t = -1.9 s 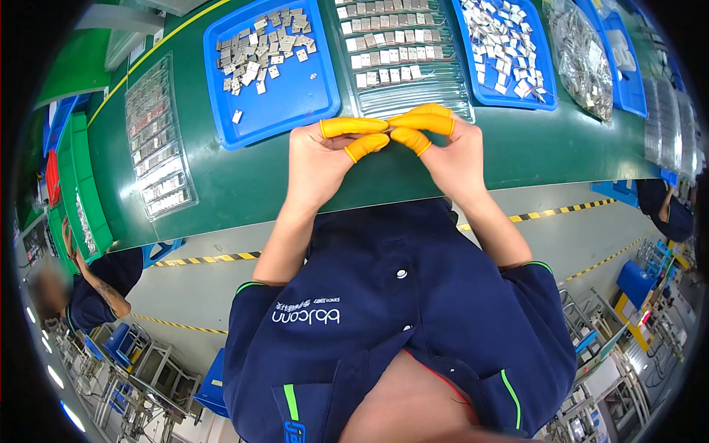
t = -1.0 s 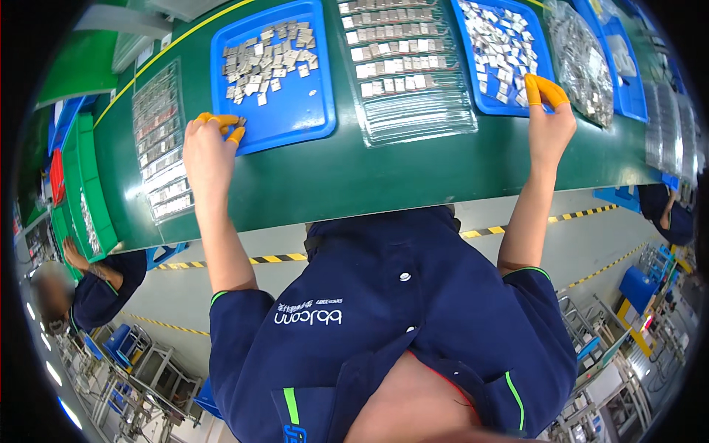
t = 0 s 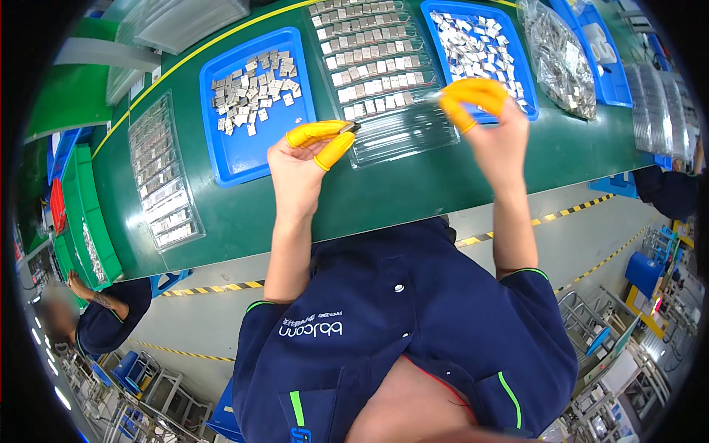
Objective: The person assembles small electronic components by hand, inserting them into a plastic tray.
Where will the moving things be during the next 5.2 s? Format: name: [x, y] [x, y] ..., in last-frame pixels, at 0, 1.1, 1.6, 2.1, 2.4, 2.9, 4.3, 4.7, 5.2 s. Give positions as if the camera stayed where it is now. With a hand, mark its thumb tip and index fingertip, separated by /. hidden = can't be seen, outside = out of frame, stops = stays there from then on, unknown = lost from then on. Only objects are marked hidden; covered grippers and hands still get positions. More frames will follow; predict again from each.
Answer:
small metal shell: [350, 128] [386, 158] [395, 179] [422, 99] stops
small white insert with wire leads: [441, 99] [395, 155] [396, 178] [422, 98] [421, 97] [421, 97] hidden hidden hidden
small metal shell: hidden hidden hidden hidden hidden [255, 125] [380, 142] [382, 145] [386, 138]
small white insert with wire leads: hidden hidden hidden hidden hidden [480, 90] [390, 139] [392, 141] [398, 134]
left hand: [346, 142]/[339, 124] [372, 171]/[369, 152] [382, 183]/[382, 166] [337, 159]/[335, 142] [280, 147]/[273, 132] [254, 135]/[236, 132] [373, 159]/[366, 144] [376, 164]/[372, 147] [381, 150]/[379, 134]
right hand: [450, 107]/[453, 93] [414, 157]/[415, 145] [402, 186]/[396, 170] [434, 106]/[435, 97] [452, 100]/[449, 85] [479, 100]/[492, 91] [402, 136]/[396, 120] [407, 144]/[405, 127] [415, 140]/[413, 123]

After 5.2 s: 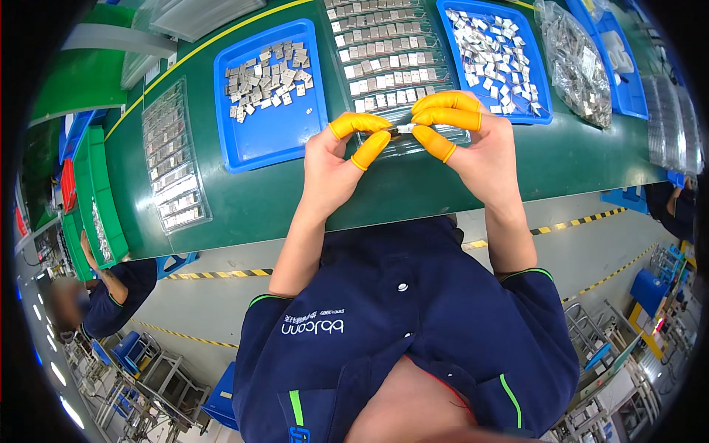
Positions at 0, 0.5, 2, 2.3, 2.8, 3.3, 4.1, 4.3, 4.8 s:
small metal shell: [393, 132] [391, 135] [442, 92] [434, 93] [428, 94] [423, 96] hidden hidden hidden
small white insert with wire leads: [405, 128] [398, 135] [443, 92] [434, 93] [428, 95] [423, 96] hidden hidden hidden
left hand: [388, 144]/[386, 127] [382, 144]/[379, 127] [402, 163]/[401, 154] [380, 167]/[392, 156] [391, 149]/[392, 119] [414, 150]/[401, 107] [400, 150]/[366, 113] [401, 152]/[367, 113] [410, 153]/[395, 108]
right hand: [423, 135]/[421, 118] [409, 144]/[405, 123] [454, 104]/[451, 93] [449, 106]/[444, 96] [443, 109]/[438, 97] [445, 111]/[432, 98] [439, 127]/[416, 105] [439, 128]/[421, 106] [489, 98]/[492, 79]

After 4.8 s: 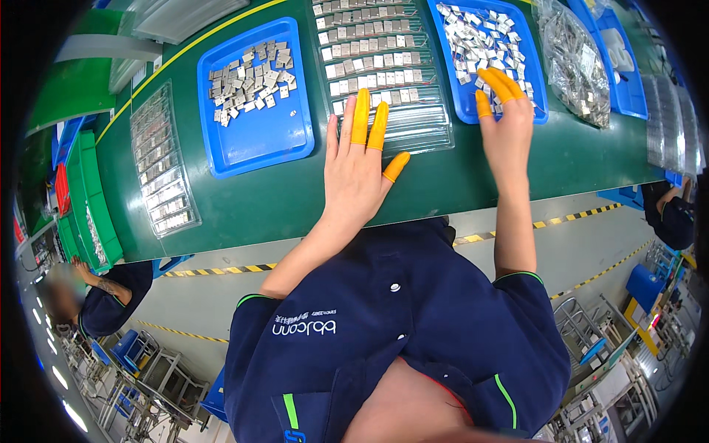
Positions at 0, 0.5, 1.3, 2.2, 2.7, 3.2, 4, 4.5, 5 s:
small metal shell: hidden hidden [261, 91] [354, 120] [348, 122] [368, 134] [371, 145] [379, 138] [394, 167]
small white insert with wire leads: hidden hidden [511, 72] [391, 136] [383, 130] [377, 135] [377, 144] [384, 136] [396, 166]
left hand: [399, 153]/[383, 108] [255, 121]/[242, 109] [268, 101]/[258, 95] [345, 133]/[350, 117] [337, 127]/[342, 108] [353, 141]/[353, 121] [367, 157]/[357, 126] [362, 144]/[358, 128] [380, 166]/[378, 157]
right hand: [482, 97]/[485, 77] [495, 95]/[501, 89] [508, 86]/[512, 73] [395, 148]/[398, 129] [389, 141]/[394, 119] [382, 150]/[388, 129] [384, 157]/[382, 134] [389, 141]/[391, 121] [404, 174]/[399, 165]

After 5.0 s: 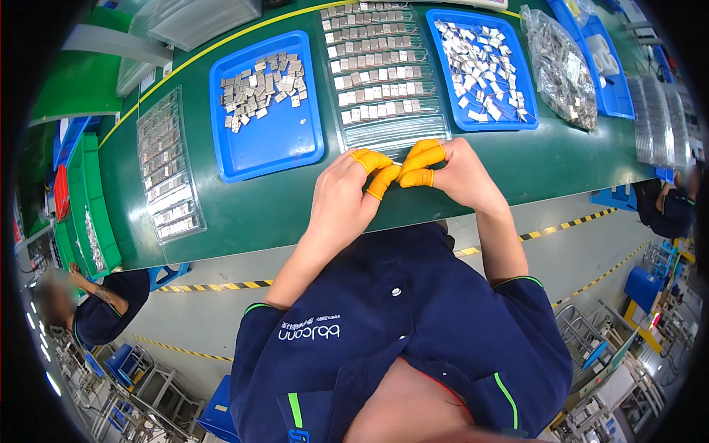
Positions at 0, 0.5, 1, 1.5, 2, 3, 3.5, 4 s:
small metal shell: [399, 172] [397, 150] [413, 148] [411, 137] [420, 128] [429, 106] stops
small white insert with wire leads: [400, 172] [397, 151] [412, 149] [409, 138] [419, 130] [427, 107] hidden hidden
left hand: [384, 172]/[383, 164] [384, 142]/[383, 136] [401, 151]/[396, 142] [399, 140]/[397, 133] [410, 128]/[410, 122] [425, 149]/[418, 111] [411, 155]/[392, 114] [390, 163]/[369, 122]
right hand: [407, 179]/[402, 171] [416, 147]/[406, 132] [417, 164]/[414, 152] [423, 149]/[425, 131] [439, 139]/[440, 127] [443, 124]/[440, 112] [481, 110]/[484, 98] [446, 142]/[450, 143]

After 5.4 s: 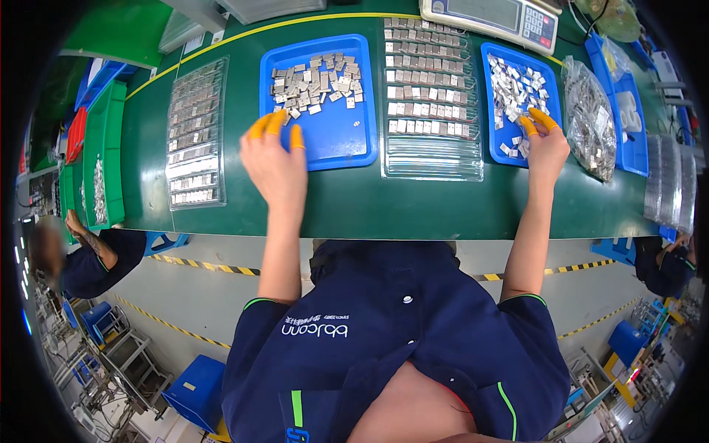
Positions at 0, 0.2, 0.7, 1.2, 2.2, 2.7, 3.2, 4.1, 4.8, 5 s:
small metal shell: hidden [281, 113] [290, 106] [307, 118] [367, 142] [386, 161] [392, 182] [396, 144] stops
small white insert with wire leads: hidden [529, 117] [540, 115] [478, 125] [377, 138] [393, 160] [394, 183] [397, 144] stops
left hand: [298, 129]/[281, 115] [278, 126]/[265, 117] [285, 118]/[279, 111] [292, 131]/[288, 122] [358, 154]/[356, 132] [376, 169]/[377, 151] [383, 188]/[389, 176] [313, 137]/[311, 124] [321, 104]/[310, 94] [319, 107]/[311, 97]
right hand: [528, 122]/[535, 116] [531, 125]/[537, 117] [541, 124]/[544, 114] [483, 135]/[487, 118] [393, 146]/[392, 128] [405, 163]/[405, 147] [398, 188]/[397, 174] [411, 153]/[410, 145] [506, 137]/[519, 125] [510, 134]/[519, 131]

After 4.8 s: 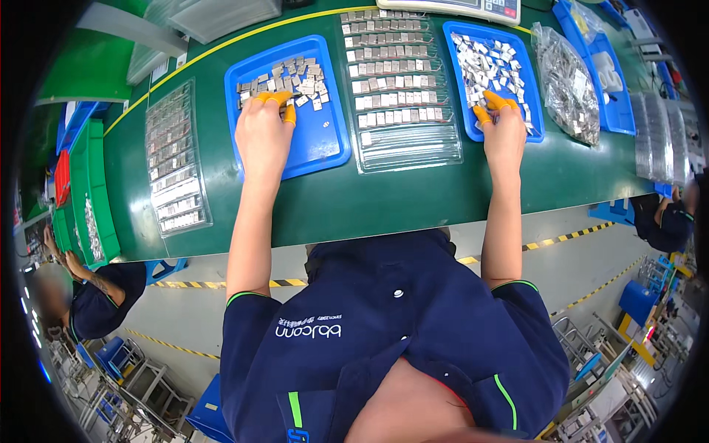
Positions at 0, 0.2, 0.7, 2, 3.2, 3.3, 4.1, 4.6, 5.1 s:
small metal shell: [291, 101] [293, 102] [292, 97] [382, 128] [380, 138] stops
small white insert with wire leads: [482, 101] [483, 101] [509, 93] [394, 122] [381, 138] stops
small metal shell: hidden hidden hidden hidden hidden hidden [318, 103] [310, 106] [358, 132]
small white insert with wire leads: hidden hidden hidden hidden hidden hidden hidden [488, 96] [429, 109]
left hand: [290, 110]/[277, 101] [288, 113]/[279, 104] [290, 109]/[283, 96] [375, 139]/[372, 117] [331, 139]/[327, 120] [313, 137]/[308, 120] [314, 114]/[299, 104] [313, 111]/[301, 103] [354, 134]/[354, 123]
right hand: [483, 115]/[495, 101] [487, 112]/[496, 107] [511, 100]/[516, 96] [409, 128]/[411, 109] [395, 146]/[395, 135] [392, 145]/[394, 135] [486, 114]/[497, 97] [496, 107]/[501, 95] [434, 118]/[437, 100]

